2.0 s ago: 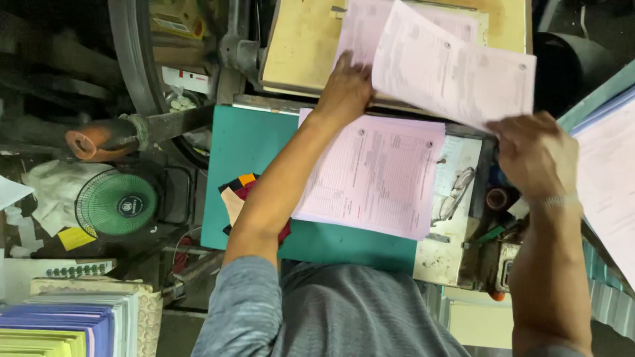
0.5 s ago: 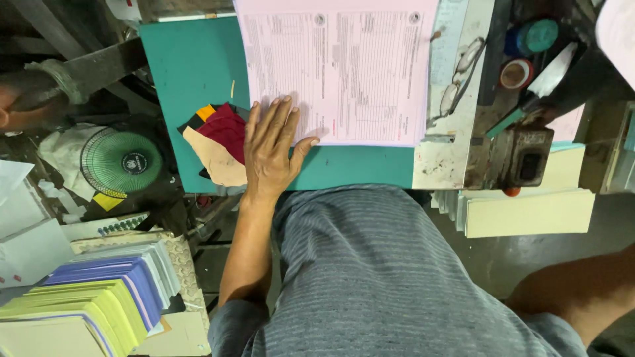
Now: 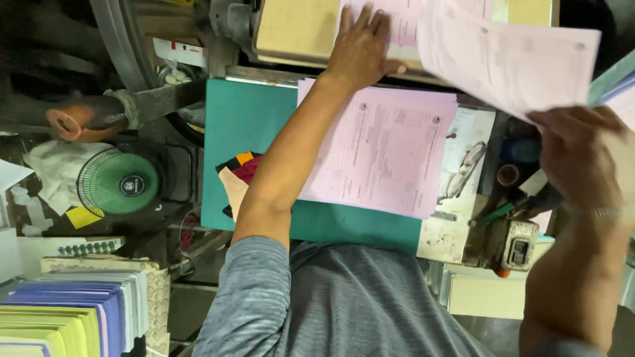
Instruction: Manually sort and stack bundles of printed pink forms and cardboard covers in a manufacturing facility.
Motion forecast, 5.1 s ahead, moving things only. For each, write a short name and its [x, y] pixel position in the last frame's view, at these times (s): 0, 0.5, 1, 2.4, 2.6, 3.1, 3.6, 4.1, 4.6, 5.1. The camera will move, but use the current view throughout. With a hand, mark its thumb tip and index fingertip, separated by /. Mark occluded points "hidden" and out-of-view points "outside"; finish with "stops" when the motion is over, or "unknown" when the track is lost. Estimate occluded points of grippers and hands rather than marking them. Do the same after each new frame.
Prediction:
pink printed form: [407, 18] [347, 116] [371, 157] [371, 157] hidden hidden hidden hidden hidden hidden
pink printed form: [508, 61] outside hidden [390, 83] [373, 131] [375, 155] [375, 155] [375, 155] [375, 155] hidden
pink printed form: hidden outside outside outside outside outside outside outside [362, 117] [391, 162]
pink printed form: hidden hidden hidden outside outside outside outside [516, 78] outside hidden
left hand: [401, 69]/[389, 19] [305, 180]/[319, 166] [357, 218]/[350, 178] [331, 129]/[336, 111] [315, 180]/[326, 170] [329, 194]/[323, 178] [347, 176]/[346, 163] [396, 70]/[384, 16] [311, 171]/[321, 156] [331, 197]/[324, 179]
right hand: [548, 118]/[536, 120] [477, 16]/[474, 13] [561, 155]/[584, 139] [485, 28]/[467, 30] [458, 14]/[448, 8] [571, 172]/[610, 165] [625, 249]/[619, 244] [558, 143]/[541, 145] [476, 14]/[462, 19] [553, 146]/[575, 128]

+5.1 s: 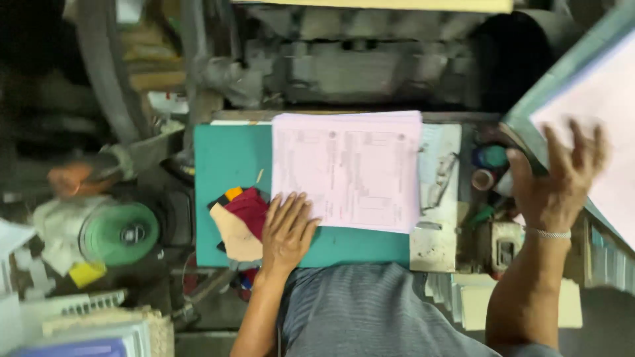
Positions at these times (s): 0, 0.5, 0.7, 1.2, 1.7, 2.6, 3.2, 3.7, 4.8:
pink printed form: hidden hidden hidden [369, 38] [338, 169] [346, 173] [346, 173] hidden hidden
pink printed form: [595, 104] outside [620, 141] [415, 75] [364, 22] [358, 31] [353, 37] [336, 160] [349, 173]
pink printed form: hidden hidden hidden [582, 139] [582, 139] [596, 141] [446, 73] [365, 13] hidden
left hand: [318, 220]/[308, 204] [318, 215]/[312, 200] [328, 192]/[323, 177] [344, 100]/[335, 81] [308, 224]/[311, 210] [366, 236]/[361, 202] [356, 104]/[341, 59] [304, 211]/[307, 195] [336, 202]/[323, 180]
right hand: [506, 148]/[520, 130] [613, 222]/[616, 216] [620, 234]/[608, 227] [491, 95]/[478, 106] [420, 42]/[414, 45] [601, 242]/[606, 242] [485, 107]/[468, 116] [402, 45]/[395, 38] [603, 241]/[605, 234]

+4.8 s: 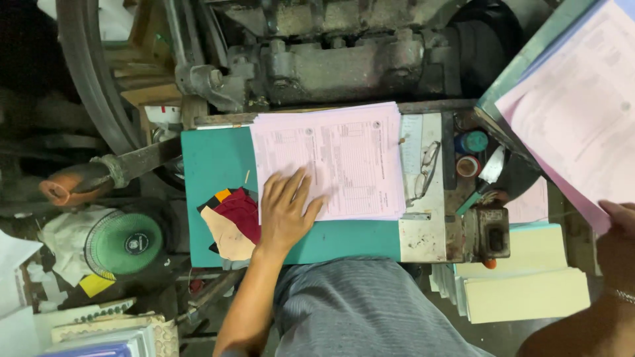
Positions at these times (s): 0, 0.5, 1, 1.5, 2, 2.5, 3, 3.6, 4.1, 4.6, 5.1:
pink printed form: hidden [329, 27] [321, 157] [329, 160] [329, 160] [329, 160] [329, 160] hidden hidden hidden hidden
pink printed form: [580, 109] [414, 57] [349, 12] [345, 18] [342, 25] [337, 34] [302, 134] [318, 160] stops
pink printed form: hidden [562, 107] [562, 107] [562, 107] [584, 109] [451, 82] [355, 12] hidden hidden [319, 23] [312, 131]
pink printed form: hidden hidden hidden hidden hidden [500, 89] [500, 89] [553, 102] [564, 127] [399, 54] [342, 7]
left hand: [322, 196]/[308, 174] [343, 97]/[328, 62] [300, 209]/[299, 194] [314, 209]/[300, 191] [312, 195]/[302, 181] [347, 86]/[325, 50] [288, 197]/[292, 182] [303, 206]/[297, 192] [318, 180]/[313, 167] [336, 93]/[320, 51] [289, 192]/[293, 178]
right hand: [599, 220]/[601, 214] [475, 90]/[458, 96] [395, 36]/[383, 30] [547, 174]/[555, 160] [592, 217]/[595, 212] [516, 127]/[504, 131] [413, 27]/[404, 29] [514, 165]/[540, 137] [575, 210]/[578, 207] [464, 90]/[455, 98] [395, 33]/[390, 30]

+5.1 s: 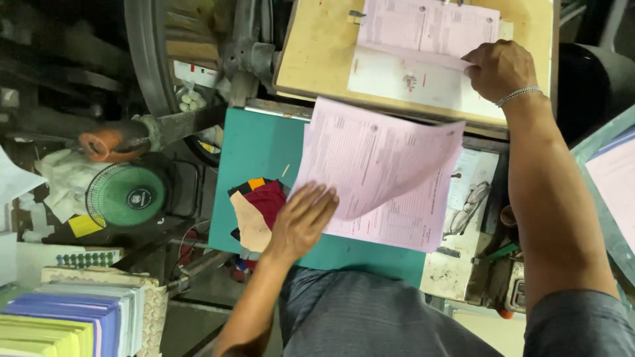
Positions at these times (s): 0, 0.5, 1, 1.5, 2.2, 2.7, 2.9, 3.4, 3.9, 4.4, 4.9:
pink printed form: [375, 159] [390, 186] [390, 186] [390, 186] [390, 186] hidden hidden hidden hidden hidden hidden
pink printed form: [429, 32] [423, 50] [418, 68] [413, 87] [371, 178] [374, 194] [374, 194] [374, 194] [374, 194] hidden hidden
pink printed form: [615, 183] [615, 183] [563, 163] [518, 145] [430, 50] hidden hidden hidden [388, 107] [375, 192] [381, 211]
pink printed form: hidden hidden hidden hidden [607, 188] outside outside [589, 191] [446, 68] [428, 40] hidden
pink printed form: hidden hidden hidden hidden hidden hidden hidden hidden [617, 196] [617, 196] outside
left hand: [327, 208]/[336, 195] [336, 214]/[332, 198] [344, 202]/[342, 187] [410, 108]/[409, 70] [331, 227]/[336, 207] [338, 227]/[332, 208] [337, 227]/[331, 209] [387, 152]/[385, 128] [355, 141]/[359, 131] [331, 233]/[330, 216] [332, 224]/[331, 209]
right hand: [470, 69]/[466, 64] [576, 220]/[619, 211] unknown

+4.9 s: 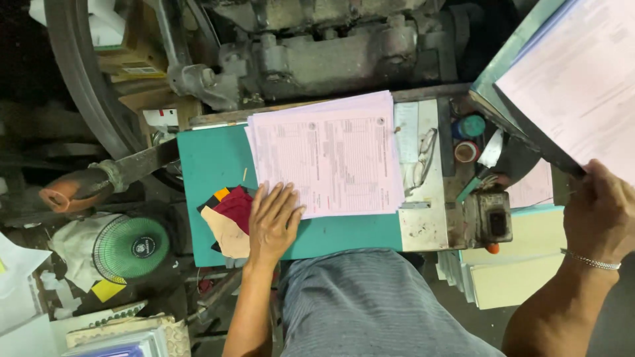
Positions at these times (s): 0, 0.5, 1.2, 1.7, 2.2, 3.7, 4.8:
pink printed form: hidden hidden [320, 111] [325, 161] [325, 161] hidden hidden
pink printed form: [575, 84] [518, 108] [348, 16] hidden hidden [333, 163] [333, 163]
pink printed form: hidden hidden [552, 97] [552, 97] [581, 87] [331, 161] [331, 161]
pink printed form: hidden hidden hidden hidden hidden [530, 100] [490, 78]
left hand: [300, 207]/[294, 193] [313, 156]/[307, 140] [284, 167]/[284, 151] [302, 215]/[286, 196] [298, 207]/[289, 193] [305, 215]/[290, 199] [336, 96]/[323, 66]
right hand: [581, 184]/[592, 177] [555, 178]/[546, 178] [399, 28]/[389, 36] [443, 95]/[452, 73] [581, 180]/[598, 175] [393, 83]/[392, 60] [529, 136]/[525, 130]

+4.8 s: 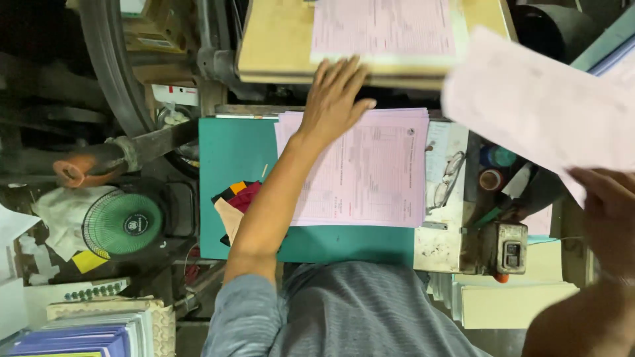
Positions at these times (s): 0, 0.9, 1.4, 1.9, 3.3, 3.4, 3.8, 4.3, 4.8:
pink printed form: [541, 109] [350, 173] stops
pink printed form: hidden [567, 154] [551, 141] [540, 131] hidden hidden hidden [349, 39] [347, 154]
pink printed form: hidden hidden hidden hidden [613, 130] [617, 147] [605, 162] [442, 80] [382, 25]
left hand: [370, 101]/[363, 69] [320, 220]/[313, 199] [320, 204]/[315, 188] [363, 142]/[361, 126] [321, 217]/[313, 202] [319, 214]/[314, 200] [321, 201]/[317, 188] [362, 99]/[349, 54] [299, 210]/[307, 195]
right hand: [565, 171]/[562, 165] [431, 93]/[432, 69] unknown

